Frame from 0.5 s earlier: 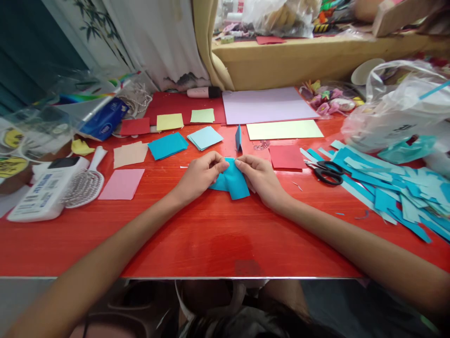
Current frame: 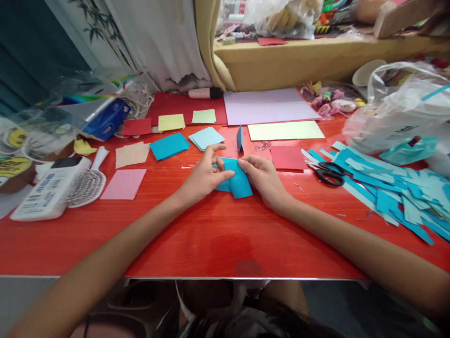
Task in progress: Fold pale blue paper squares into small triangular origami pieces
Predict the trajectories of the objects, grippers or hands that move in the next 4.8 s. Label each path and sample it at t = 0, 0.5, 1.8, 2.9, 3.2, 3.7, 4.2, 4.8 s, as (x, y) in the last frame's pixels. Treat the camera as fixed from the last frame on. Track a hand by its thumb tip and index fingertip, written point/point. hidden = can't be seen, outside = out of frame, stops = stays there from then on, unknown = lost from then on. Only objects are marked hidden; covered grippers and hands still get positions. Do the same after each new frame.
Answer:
turquoise paper square: (239, 180) (239, 169) (228, 189) (240, 139) stops
turquoise paper square: (223, 179) (223, 179) (223, 179) (229, 182) (225, 189) (214, 156) (232, 159) (228, 168)
left hand: (234, 174)/(229, 151) (238, 176)/(227, 184) (236, 175)/(221, 183) (227, 179)/(222, 168) (229, 183)/(217, 174) (207, 143)/(202, 149) (226, 177)/(226, 178) (223, 168)/(230, 153)
right hand: (238, 160)/(238, 169) (245, 152)/(247, 163) (233, 165)/(237, 171) (258, 147)/(250, 149) (248, 153)/(242, 146) (236, 160)/(228, 167) (244, 148)/(235, 159) (234, 160)/(226, 158)

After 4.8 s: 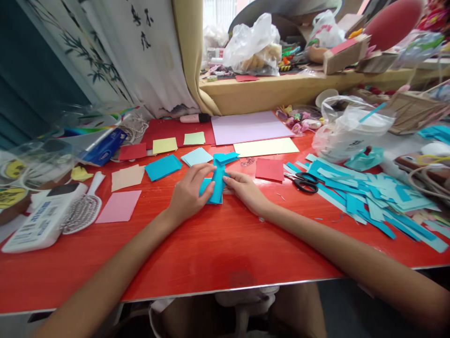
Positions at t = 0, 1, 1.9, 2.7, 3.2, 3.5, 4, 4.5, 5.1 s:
left hand: (213, 185)/(218, 172) (217, 181)/(223, 174) (212, 178)/(210, 170) (214, 179)/(215, 175) (214, 179)/(216, 176) (214, 179)/(216, 176) (214, 179)/(215, 174) (216, 179)/(210, 183) (215, 177)/(211, 183)
right hand: (222, 178)/(215, 177) (225, 178)/(218, 175) (218, 183)/(215, 173) (219, 181)/(214, 183) (218, 182)/(216, 185) (219, 183)/(218, 186) (218, 184)/(219, 187) (220, 183)/(221, 186) (220, 182)/(223, 187)

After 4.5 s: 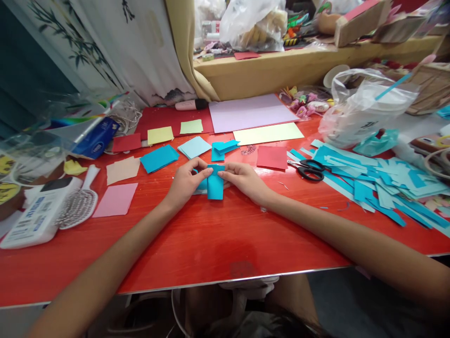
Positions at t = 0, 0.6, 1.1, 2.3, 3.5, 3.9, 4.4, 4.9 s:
turquoise paper square: (215, 182) (216, 182) (217, 183) (222, 195) (218, 165) (233, 147) (228, 151) (228, 151)
left hand: (213, 168)/(208, 173) (212, 167)/(208, 173) (215, 170)/(211, 176) (222, 180)/(216, 187) (203, 162)/(201, 170) (196, 161)/(197, 164) (203, 176)/(200, 166) (205, 176)/(202, 167)
right hand: (217, 173)/(219, 176) (217, 172)/(222, 177) (218, 170)/(218, 171) (219, 170)/(226, 177) (233, 150)/(237, 156) (238, 146)/(237, 147) (224, 161)/(228, 171) (223, 162)/(227, 173)

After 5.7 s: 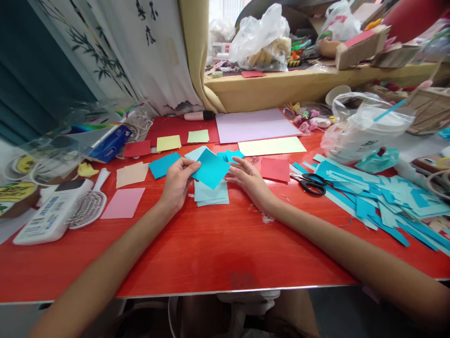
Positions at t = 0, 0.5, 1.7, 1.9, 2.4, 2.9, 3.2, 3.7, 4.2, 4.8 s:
turquoise paper square: (210, 169) (223, 184) (229, 180) (229, 179) (223, 198) (222, 191) (222, 195) stops
left hand: (201, 163)/(195, 167) (219, 189)/(221, 187) (226, 203)/(237, 191) (226, 204)/(237, 192) (223, 185)/(225, 177) (220, 179)/(217, 177) (221, 180)/(221, 177) (221, 180)/(221, 177) (221, 181)/(221, 179) (221, 181)/(220, 181)
right hand: (231, 167)/(229, 159) (230, 175)/(226, 173) (241, 160)/(221, 171) (235, 164)/(221, 172) (224, 180)/(217, 172) (221, 183)/(216, 181) (221, 183)/(219, 190) stops

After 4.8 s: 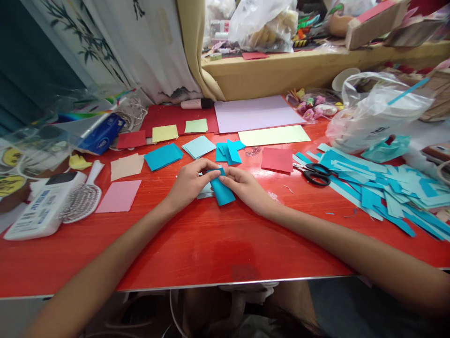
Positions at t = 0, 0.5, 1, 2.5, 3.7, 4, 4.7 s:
turquoise paper square: (221, 188) (214, 178) (212, 175) (215, 169) (215, 176) (224, 197) (219, 191)
left hand: (220, 171)/(219, 172) (212, 162)/(211, 164) (209, 160)/(208, 162) (217, 164)/(209, 167) (217, 168)/(206, 177) (227, 189)/(215, 195) (223, 183)/(218, 192)
right hand: (219, 176)/(218, 183) (216, 182)/(222, 188) (215, 184)/(220, 184) (217, 178)/(222, 177) (215, 181)/(219, 182) (220, 173)/(222, 174) (227, 169)/(234, 177)

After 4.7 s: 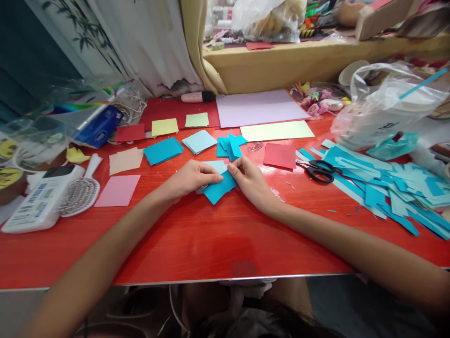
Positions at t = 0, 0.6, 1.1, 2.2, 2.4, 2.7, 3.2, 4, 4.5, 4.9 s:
turquoise paper square: (220, 187) (225, 177) (216, 148) (227, 184) (226, 185) (226, 184) (228, 180) (230, 180) (237, 184) (228, 168)
left hand: (224, 178)/(218, 187) (215, 175)/(211, 184) (202, 151)/(208, 147) (221, 170)/(215, 176) (221, 170)/(214, 177) (221, 170)/(213, 176) (223, 169)/(214, 174) (219, 167)/(213, 174) (223, 172)/(218, 180) (218, 165)/(213, 171)
right hand: (228, 164)/(236, 173) (235, 156)/(241, 166) (249, 140)/(234, 152) (219, 172)/(227, 178) (219, 173)/(226, 178) (219, 172)/(224, 177) (222, 167)/(228, 172) (221, 168)/(226, 165) (220, 177)/(219, 156) (220, 176)/(225, 157)

